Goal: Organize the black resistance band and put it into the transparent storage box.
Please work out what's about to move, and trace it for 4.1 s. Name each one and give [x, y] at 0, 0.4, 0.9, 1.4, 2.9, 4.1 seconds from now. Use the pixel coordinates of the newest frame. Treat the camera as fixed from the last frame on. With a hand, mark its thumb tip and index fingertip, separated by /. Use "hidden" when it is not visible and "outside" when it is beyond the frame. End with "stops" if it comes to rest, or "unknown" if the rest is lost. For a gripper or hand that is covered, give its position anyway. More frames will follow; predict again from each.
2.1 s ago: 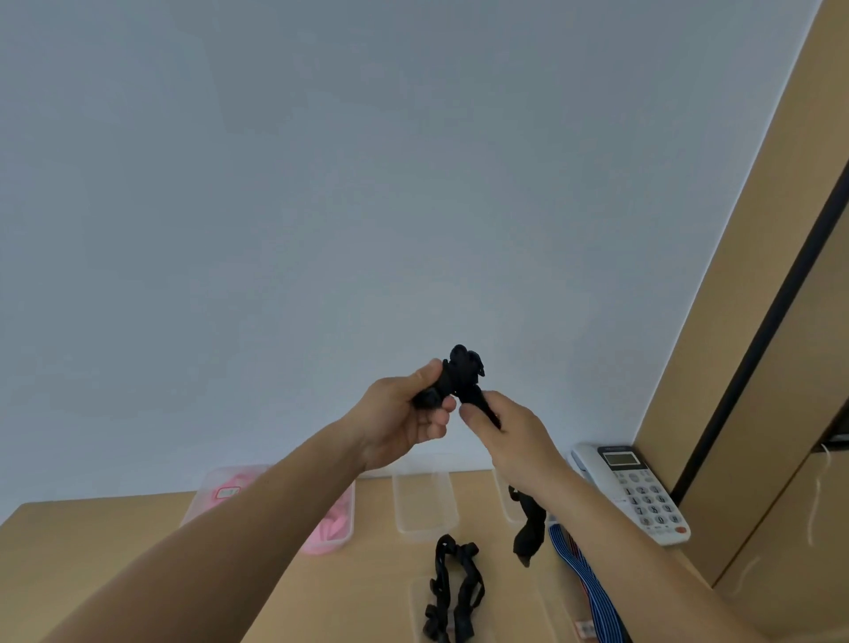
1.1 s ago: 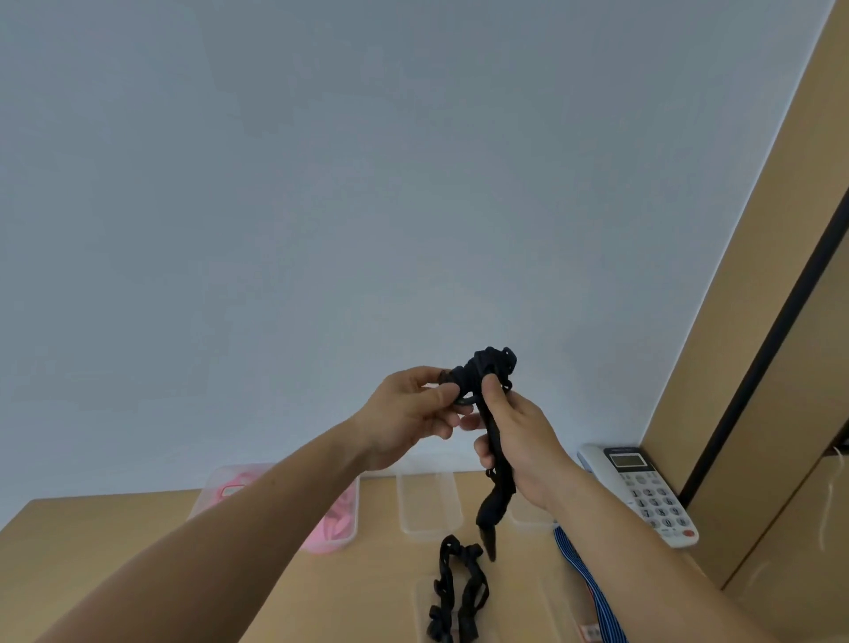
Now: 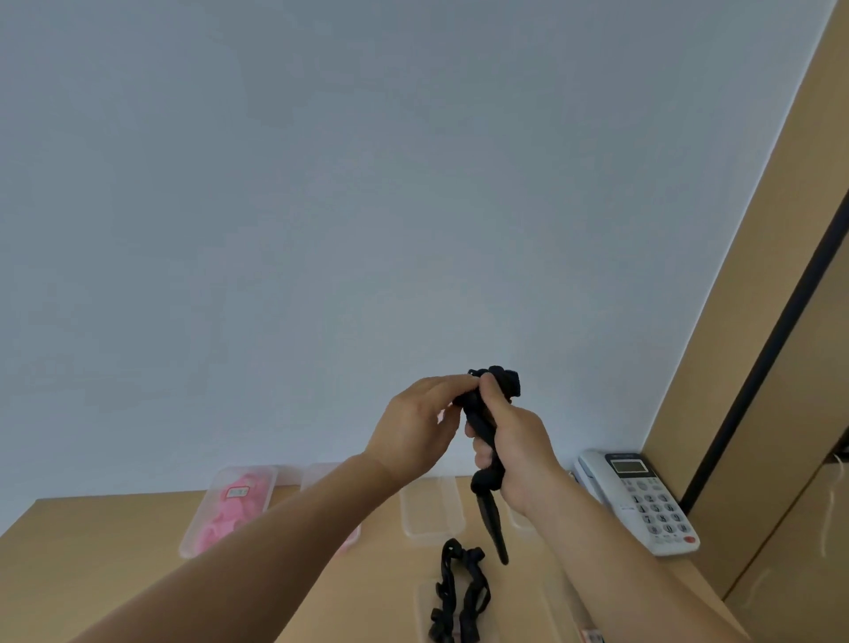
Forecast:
black strap with hooks: [483, 402] [484, 382] [468, 393] [479, 394] [369, 400] [442, 425]
left hand: [451, 404]/[476, 377] [468, 386]/[475, 416] [444, 403]/[446, 402] [449, 427]/[449, 370] [380, 407]/[368, 398] [444, 443]/[430, 450]
right hand: [479, 378]/[462, 419] [470, 390]/[457, 417] [461, 424]/[461, 440] [463, 393]/[453, 413] [397, 393]/[411, 383] [436, 441]/[433, 445]

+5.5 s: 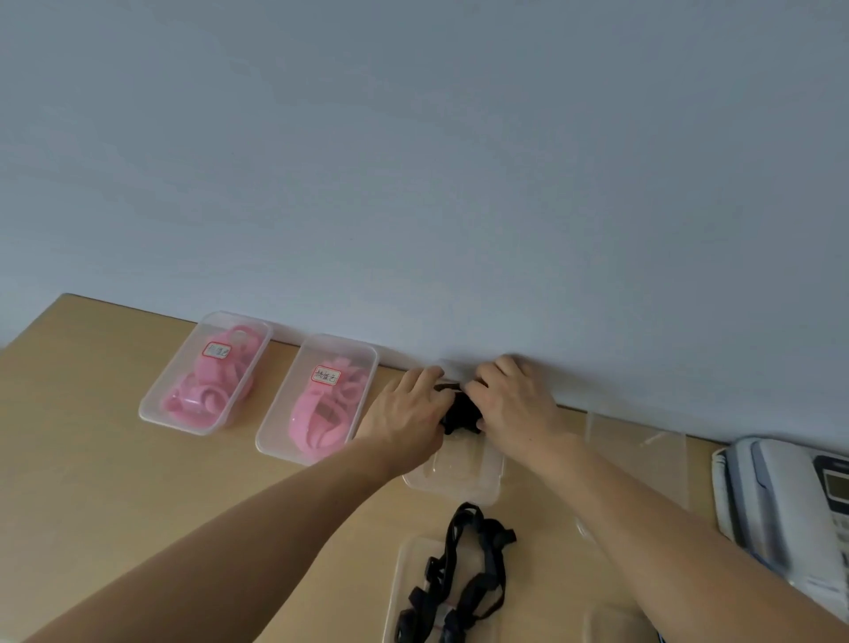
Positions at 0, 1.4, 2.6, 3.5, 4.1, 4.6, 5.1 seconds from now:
black strap with hooks: [459, 410] [462, 438] stops
black strap with hooks: [458, 577] [454, 592] outside outside outside outside outside
left hand: [426, 429]/[435, 409] [372, 590]/[388, 559] unknown
right hand: [479, 413]/[471, 393] [392, 640]/[428, 626] unknown

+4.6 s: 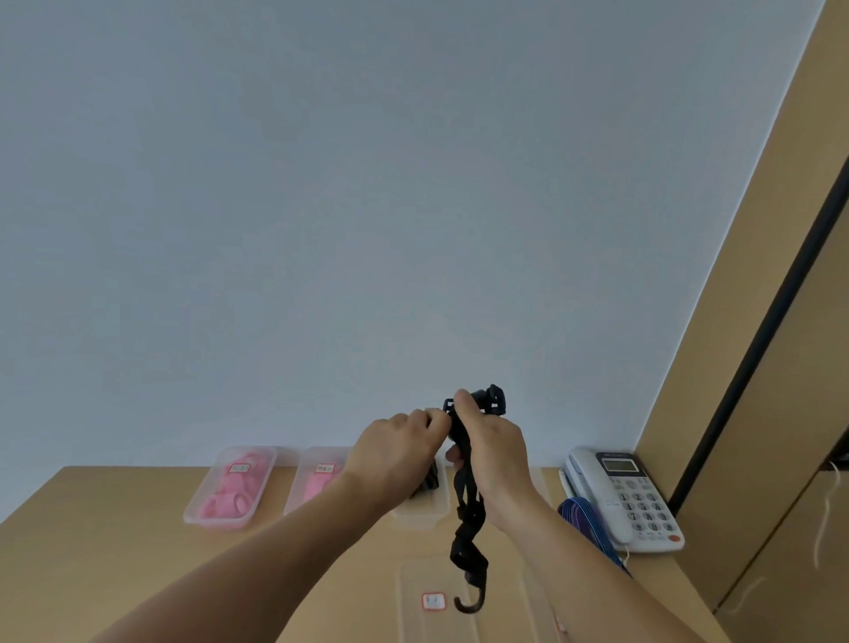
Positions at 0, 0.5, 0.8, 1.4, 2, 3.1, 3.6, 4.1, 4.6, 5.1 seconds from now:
black strap with hooks: [468, 471] [471, 459] [468, 474] [470, 468] [472, 443] [460, 455] [452, 441] [463, 449] [454, 428] [452, 440]
left hand: [388, 459]/[417, 439] [437, 417]/[444, 432] [431, 420]/[439, 426] [397, 428]/[432, 417] [436, 410]/[446, 442] [386, 445]/[404, 445] [434, 419]/[437, 419] [396, 446]/[435, 426] [430, 426]/[441, 421] [400, 439]/[426, 418]
right hand: [457, 399]/[451, 446] [460, 398]/[454, 422] [456, 419]/[442, 450] [458, 420]/[437, 445] [466, 399]/[445, 424] [453, 404]/[431, 436] [445, 414]/[431, 447] [459, 408]/[435, 438] [458, 406]/[437, 431] [460, 405]/[423, 436]

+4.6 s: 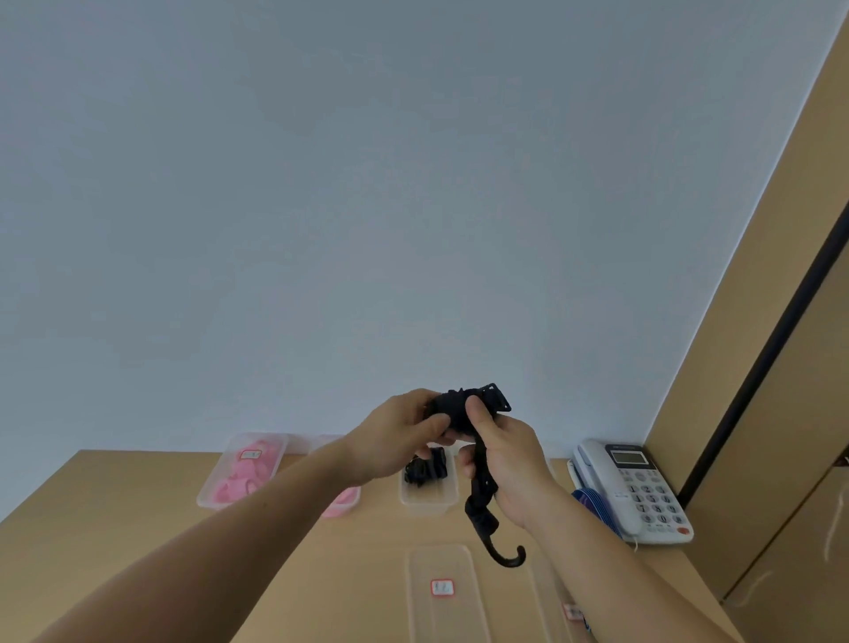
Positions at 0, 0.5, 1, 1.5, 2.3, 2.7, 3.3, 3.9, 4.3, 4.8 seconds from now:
black strap with hooks: [467, 418] [464, 430] [461, 419] [454, 407] [451, 421] [430, 421] [398, 415] [404, 438] [434, 453] [424, 484]
left hand: [443, 415]/[454, 411] [412, 428]/[439, 407] [451, 400]/[469, 436] [446, 414]/[448, 415] [435, 416]/[444, 396] [424, 436]/[427, 430] [403, 441]/[427, 437] [407, 454]/[421, 448] [425, 463]/[410, 429] [417, 495]/[413, 483]
right hand: [471, 396]/[450, 421] [473, 394]/[435, 425] [470, 404]/[469, 440] [466, 408]/[463, 442] [455, 418]/[454, 428] [437, 404]/[454, 391] [404, 383]/[405, 381] [402, 468]/[405, 451] [447, 471]/[429, 441] [443, 485]/[417, 476]

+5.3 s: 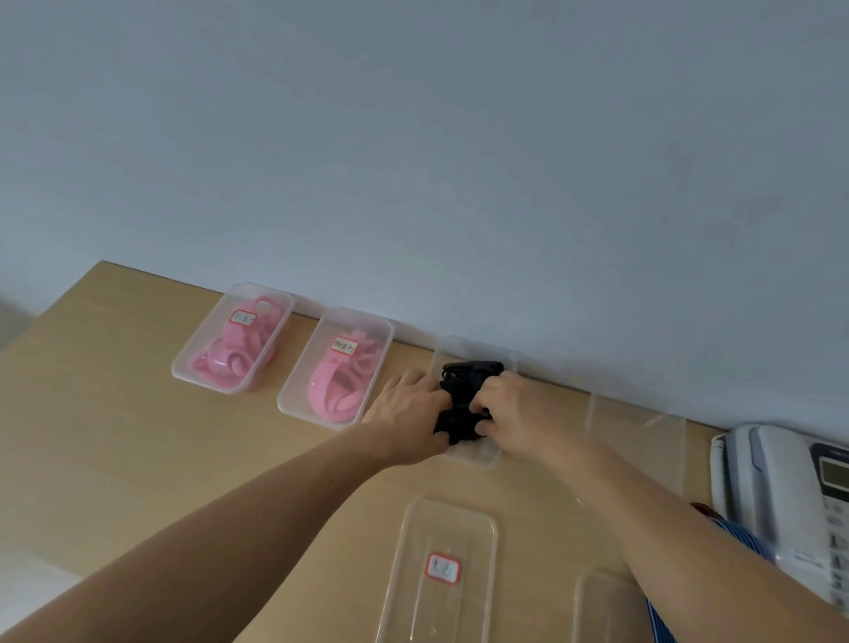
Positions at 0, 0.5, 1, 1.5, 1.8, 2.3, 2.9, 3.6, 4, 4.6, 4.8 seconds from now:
clear plastic lid with label: [439, 582] [439, 582] [439, 582] [439, 582] [439, 582] [438, 595] [451, 523] [466, 402] [470, 404] [471, 419] [470, 420]
left hand: [446, 434]/[446, 408] [447, 428]/[443, 420] [445, 420]/[443, 414] [438, 437]/[453, 399] [410, 464]/[426, 448] [391, 504]/[405, 486] [408, 459]/[401, 479] [426, 361]/[428, 382] [428, 366]/[430, 384] [487, 410]/[473, 356] [498, 426]/[485, 361]
right hand: [474, 423]/[467, 406] [469, 428]/[470, 414] [471, 421]/[468, 410] [468, 446]/[477, 409] [463, 513]/[491, 490] [402, 552]/[496, 553] [468, 470]/[495, 460] [488, 375]/[509, 384] [507, 373]/[519, 379] [507, 394]/[513, 402] [516, 372]/[520, 390]

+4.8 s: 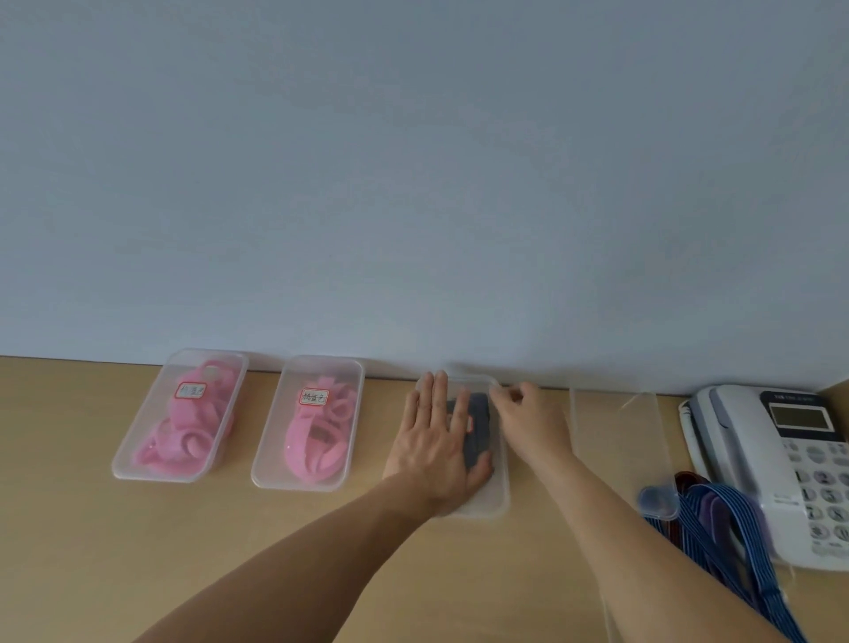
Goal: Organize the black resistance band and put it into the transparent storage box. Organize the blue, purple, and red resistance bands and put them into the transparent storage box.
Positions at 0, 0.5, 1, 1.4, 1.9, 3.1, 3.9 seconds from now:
blue striped elastic band: [723, 557] [723, 557] [723, 557] [723, 557] [723, 557] [723, 557] [697, 579]
left hand: [491, 446]/[463, 382] [497, 456]/[465, 383] [478, 432]/[463, 380] [504, 476]/[471, 389] [499, 495]/[473, 398] [646, 538]/[639, 477] outside/[767, 589]
right hand: [495, 385]/[502, 402] [489, 374]/[492, 394] [495, 440]/[493, 450] [498, 457]/[501, 480] [499, 466]/[496, 472] [726, 525]/[715, 496] outside

